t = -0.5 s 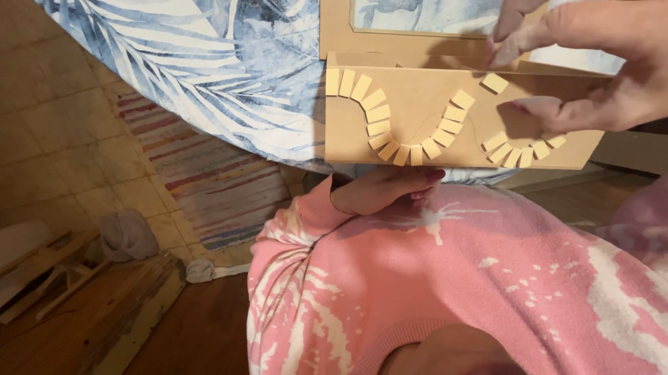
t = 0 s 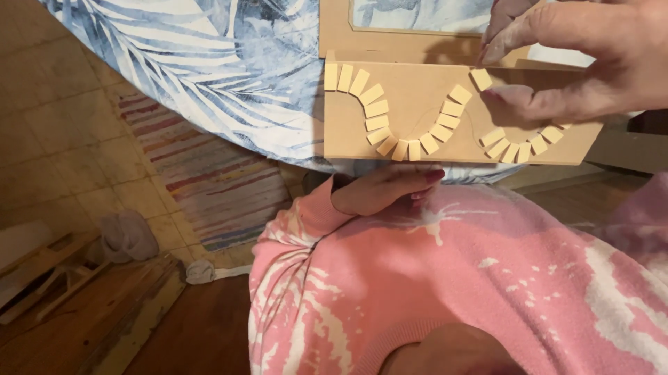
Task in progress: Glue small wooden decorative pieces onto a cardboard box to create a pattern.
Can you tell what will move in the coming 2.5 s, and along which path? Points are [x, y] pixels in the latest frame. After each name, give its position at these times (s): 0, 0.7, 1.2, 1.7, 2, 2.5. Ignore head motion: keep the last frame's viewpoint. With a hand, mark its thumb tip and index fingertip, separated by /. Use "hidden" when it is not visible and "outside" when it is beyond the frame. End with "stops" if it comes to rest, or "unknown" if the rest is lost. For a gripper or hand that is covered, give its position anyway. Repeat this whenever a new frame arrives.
small rectangular wooden piece: [481, 79] [479, 81] [478, 82] [473, 86] [461, 88] [465, 90]
right hand: [500, 90]/[494, 55] [489, 95]/[490, 53] [489, 88]/[492, 50] [515, 92]/[510, 31] [488, 127]/[456, 75] [482, 121]/[458, 80]

